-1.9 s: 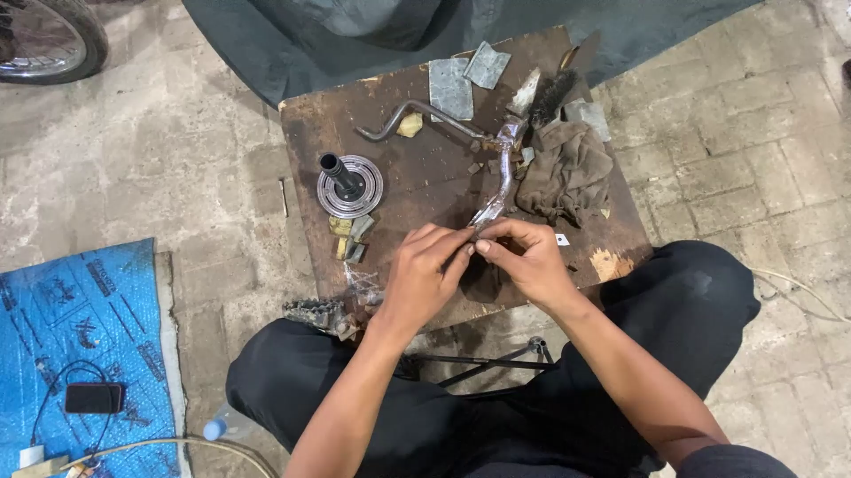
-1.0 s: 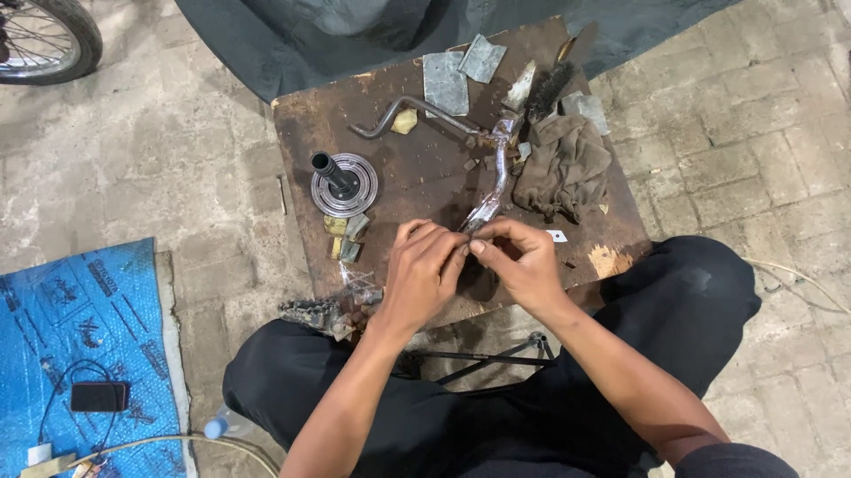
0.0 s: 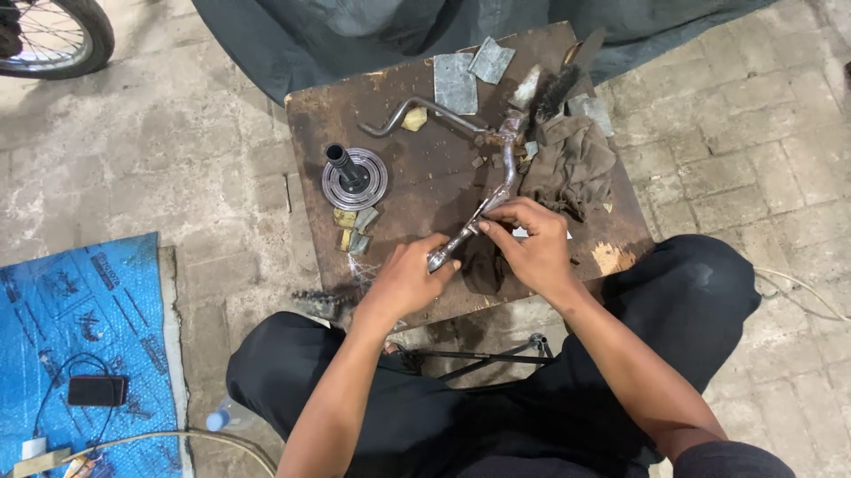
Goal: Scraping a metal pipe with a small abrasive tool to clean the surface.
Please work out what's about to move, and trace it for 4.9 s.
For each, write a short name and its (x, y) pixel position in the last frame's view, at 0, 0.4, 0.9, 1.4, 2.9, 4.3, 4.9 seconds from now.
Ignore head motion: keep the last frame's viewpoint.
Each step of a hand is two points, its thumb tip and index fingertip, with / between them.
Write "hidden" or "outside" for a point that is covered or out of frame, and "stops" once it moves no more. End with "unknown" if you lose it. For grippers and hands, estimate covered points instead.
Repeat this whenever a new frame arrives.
left hand: (452, 272)/(452, 251) (461, 271)/(454, 253) (458, 257)/(470, 230) stops
right hand: (481, 220)/(482, 214) (490, 218)/(480, 217) (475, 224)/(471, 225) (470, 226)/(464, 226) (477, 220)/(471, 222) stops

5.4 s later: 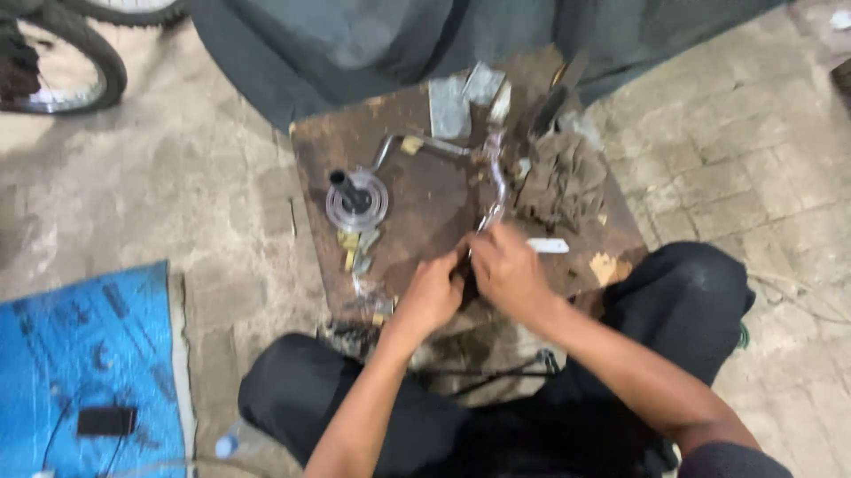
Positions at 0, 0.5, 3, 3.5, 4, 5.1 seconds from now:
left hand: (460, 277)/(467, 251) (458, 276)/(464, 246) (498, 231)/(509, 214) (462, 258)/(470, 238) (455, 261)/(470, 235) (455, 260)/(466, 238)

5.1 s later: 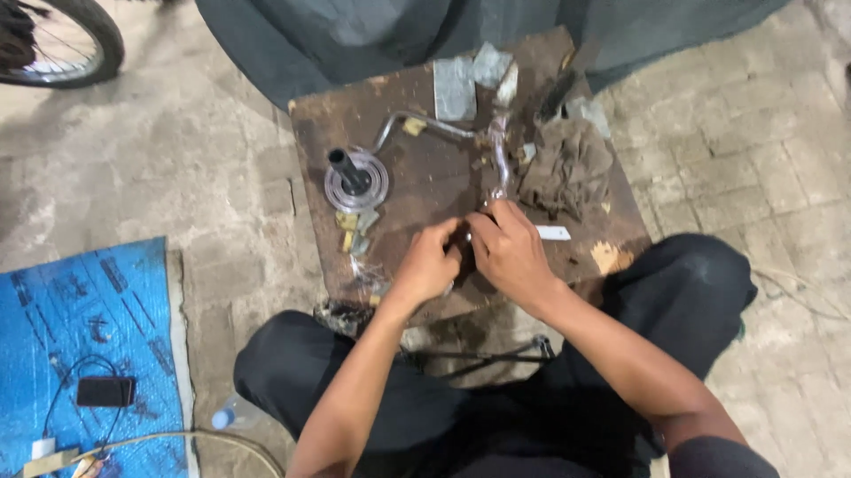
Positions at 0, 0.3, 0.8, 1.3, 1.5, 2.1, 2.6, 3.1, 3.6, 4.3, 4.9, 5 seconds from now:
small abrasive piece: hidden hidden (472, 230) (472, 225) (472, 230) hidden hidden (480, 239) (486, 231) stops
left hand: (459, 248)/(471, 225) (461, 250)/(466, 225) (457, 246)/(469, 224) (463, 246)/(467, 225) (461, 247)/(471, 225) (461, 250)/(465, 224) (461, 251)/(467, 225) (475, 249)/(478, 229) (478, 236)/(489, 229) (480, 241)/(488, 233) (479, 241)/(483, 246) (478, 239)/(483, 244)
right hand: (477, 223)/(470, 222) (476, 225)/(469, 224) (480, 233)/(472, 232) (477, 224)/(473, 225) (479, 228)/(473, 230) (476, 227)/(469, 229) (478, 229)/(472, 229) (489, 246)/(485, 242) (490, 238)/(490, 227) (496, 236)/(497, 235) (488, 241)/(484, 238) (489, 236)/(485, 234)

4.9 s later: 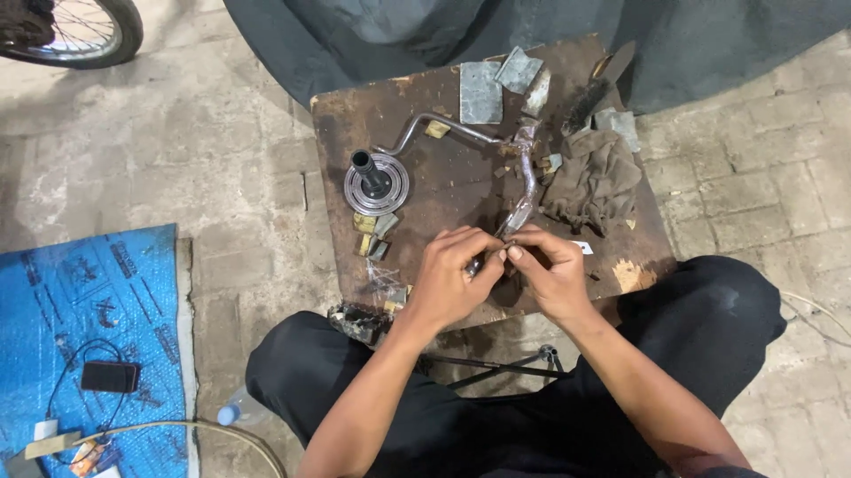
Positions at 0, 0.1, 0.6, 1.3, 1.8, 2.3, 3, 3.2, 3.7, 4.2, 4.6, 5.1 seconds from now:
small abrasive piece: (507, 246) (505, 242) (507, 221) (502, 232) (497, 237) hidden hidden hidden hidden hidden hidden hidden
left hand: (502, 249)/(505, 254) (501, 247)/(505, 253) (502, 280)/(492, 238) (493, 268)/(491, 246) (490, 270)/(494, 245) stops
right hand: (508, 249)/(503, 245) (510, 244)/(505, 242) (516, 226)/(506, 223) (512, 232)/(502, 233) (505, 231)/(500, 238) (506, 237)/(503, 242) (507, 239)/(500, 244) (504, 235)/(500, 240) (502, 236)/(501, 237) (492, 244)/(493, 242) stops

